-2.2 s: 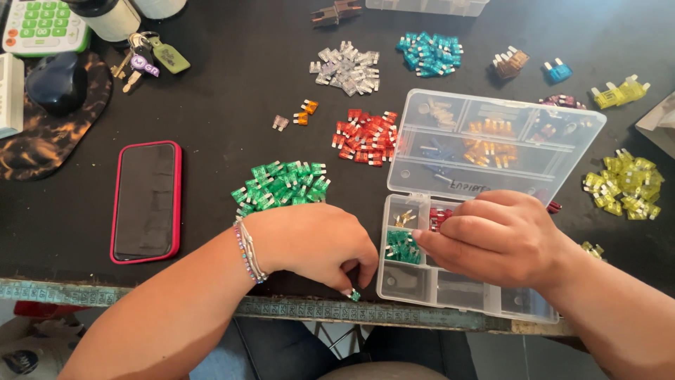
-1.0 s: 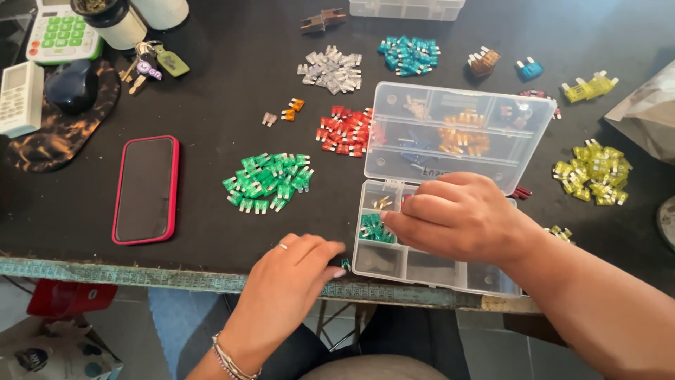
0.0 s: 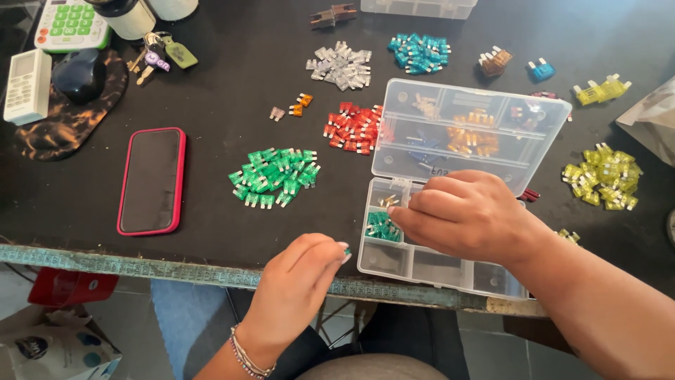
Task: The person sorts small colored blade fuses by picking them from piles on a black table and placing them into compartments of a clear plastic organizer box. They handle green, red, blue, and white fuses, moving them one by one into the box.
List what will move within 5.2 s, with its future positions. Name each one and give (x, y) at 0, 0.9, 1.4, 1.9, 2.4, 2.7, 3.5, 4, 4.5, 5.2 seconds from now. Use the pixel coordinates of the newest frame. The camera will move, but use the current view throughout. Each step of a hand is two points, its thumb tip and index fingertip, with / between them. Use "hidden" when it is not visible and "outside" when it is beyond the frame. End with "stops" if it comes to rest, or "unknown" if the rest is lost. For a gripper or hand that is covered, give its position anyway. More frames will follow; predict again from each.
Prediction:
clear plastic organizer box with hinged lid: (456, 187) (456, 187) (456, 187) (438, 194) (413, 191) (397, 200) (403, 209) (400, 209) (403, 204) (403, 204)
red cylindrical fuse: hidden hidden hidden hidden hidden hidden hidden (501, 207) (467, 233) (446, 298)
left hand: (337, 258)/(343, 251) (377, 233)/(381, 220) (381, 250)/(401, 237) (384, 184)/(383, 109) (341, 95)/(353, 85) (348, 98)/(357, 94) (359, 109)/(368, 107) (381, 125)/(376, 92) (433, 242)/(438, 228) (434, 284)/(437, 282)
right hand: (396, 218)/(400, 216) (411, 227)/(405, 228) (438, 164)/(430, 167) (522, 67)/(504, 69) (508, 82)/(484, 89) (542, 89)/(549, 69) (487, 208)/(485, 197) (514, 199)/(511, 193) (465, 235)/(473, 228) (455, 304)/(464, 299)

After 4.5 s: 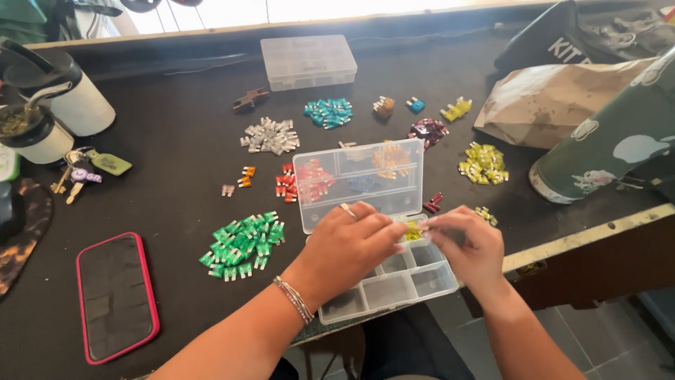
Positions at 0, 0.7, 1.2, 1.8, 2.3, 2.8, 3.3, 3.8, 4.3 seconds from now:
clear plastic organizer box with hinged lid: (367, 227) (367, 227) (367, 227) (367, 227) (367, 227) (367, 227) (376, 233) (386, 250) (387, 239)
red cylindrical fuse: (422, 229) (430, 276) (426, 281) (420, 286) (414, 281) (432, 208) hidden hidden hidden
left hand: (404, 241)/(403, 230) (420, 267)/(421, 266) (416, 265)/(416, 270) (409, 267)/(416, 268) (410, 272)/(411, 273) (369, 204)/(374, 187) (341, 177)/(329, 171) (369, 254)/(350, 230) (340, 272)/(388, 243)
right hand: (421, 231)/(425, 223) (437, 280)/(441, 274) (432, 289)/(436, 277) (418, 300)/(431, 281) (413, 295)/(418, 285) (437, 210)/(435, 207) (435, 171)/(421, 155) (365, 161)/(363, 155) (362, 163)/(363, 159)

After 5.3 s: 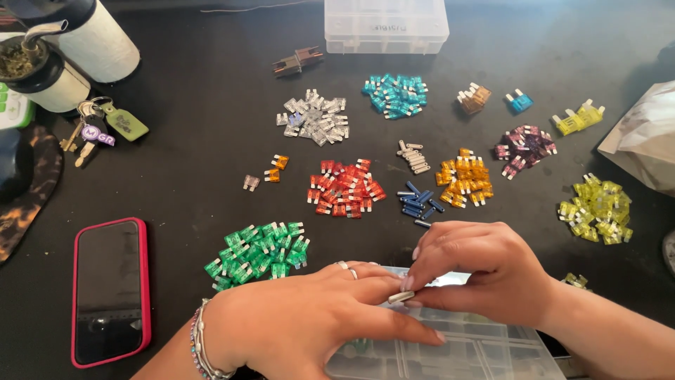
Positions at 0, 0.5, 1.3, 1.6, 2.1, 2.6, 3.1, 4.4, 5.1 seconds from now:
clear plastic organizer box with hinged lid: (443, 332) (443, 332) (443, 332) (436, 330) (419, 322) (406, 320) (412, 327) (425, 324) (424, 325)
white cylindrical fuse: (401, 298) (401, 299) (401, 299) (403, 291) (393, 319) (385, 343) hidden (394, 342) (394, 342)
blue cylindrical fuse: hidden hidden hidden hidden hidden hidden hidden (430, 225) (427, 256)
left hand: outside/(439, 339) outside/(440, 341) outside/(438, 342) outside/(438, 336) (368, 298)/(401, 272) (371, 302)/(375, 286) (373, 336)/(377, 296) (366, 379)/(385, 298) (367, 375)/(384, 302)
right hand: (412, 302)/(414, 287) (413, 303)/(412, 286) (411, 300)/(413, 290) (418, 294)/(416, 283) (595, 373)/(637, 341) (419, 354)/(397, 344) (631, 272)/(634, 287) (441, 223)/(442, 225) (437, 264)/(439, 249)

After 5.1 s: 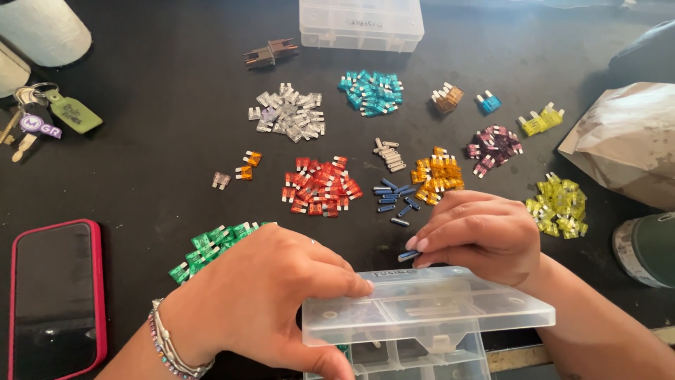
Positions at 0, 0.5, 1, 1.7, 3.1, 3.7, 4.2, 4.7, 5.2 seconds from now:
clear plastic organizer box with hinged lid: (406, 325) (408, 325) (408, 325) (406, 327) (385, 315) (387, 318) stops
blue cylindrical fuse: (408, 255) (406, 256) (408, 258) (412, 253) (640, 335) (626, 345) (615, 350) stops
left hand: outside/(365, 303) outside/(364, 304) outside/(367, 305) outside/(365, 304) (280, 303)/(312, 291) (278, 306)/(311, 294) (277, 296)/(313, 287) stops
right hand: (418, 263)/(419, 248) (416, 267)/(420, 249) (420, 269)/(421, 251) (417, 258)/(422, 244) (627, 317)/(618, 319) (609, 323)/(605, 329) (613, 337)/(591, 333) (618, 339)/(588, 335) (611, 337)/(586, 334)

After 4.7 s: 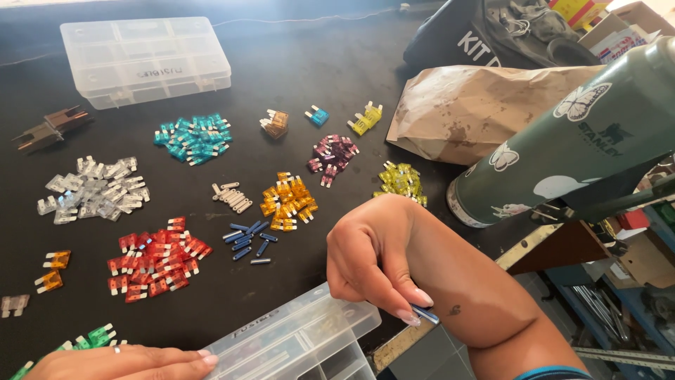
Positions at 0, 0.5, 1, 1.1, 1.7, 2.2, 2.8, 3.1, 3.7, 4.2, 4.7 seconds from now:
clear plastic organizer box with hinged lid: (298, 348) (300, 350) (299, 349) (299, 349) (283, 369) (253, 348) stops
blue cylindrical fuse: (425, 313) (426, 314) (426, 316) (425, 316) (402, 297) (364, 256) (345, 253) (340, 261) outside hidden hidden
left hand: outside/(203, 364) outside/(208, 361) outside/(210, 361) outside/(209, 361) outside/(227, 369) outside outside (259, 376)/outside outside outside (286, 379)/outside
right hand: (429, 303)/(405, 312) (426, 302)/(406, 311) (425, 305)/(407, 311) (427, 305)/(405, 311) (400, 275)/(398, 279) (376, 245)/(374, 230) (357, 246)/(350, 228) (350, 255)/(347, 235) outside outside/(256, 375) (327, 241)/(337, 236)

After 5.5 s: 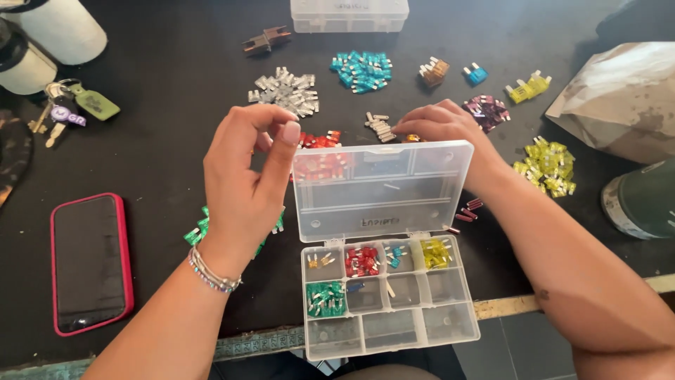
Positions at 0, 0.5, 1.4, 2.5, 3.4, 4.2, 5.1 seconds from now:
blue cylindrical fuse: hidden hidden hidden (392, 233) hidden (359, 294) (359, 294)
left hand: (290, 127)/(292, 124) (305, 142)/(306, 152) (318, 157)/(320, 161) (390, 238)/(363, 242) (367, 301)/(339, 289) (380, 259)/(352, 254) (377, 222)/(379, 235)
right hand: (408, 145)/(396, 133) (401, 148)/(394, 143) (400, 180)/(404, 164) (407, 237)/(401, 232) (409, 163)/(407, 159) (442, 116)/(424, 114) (400, 240)/(395, 222)

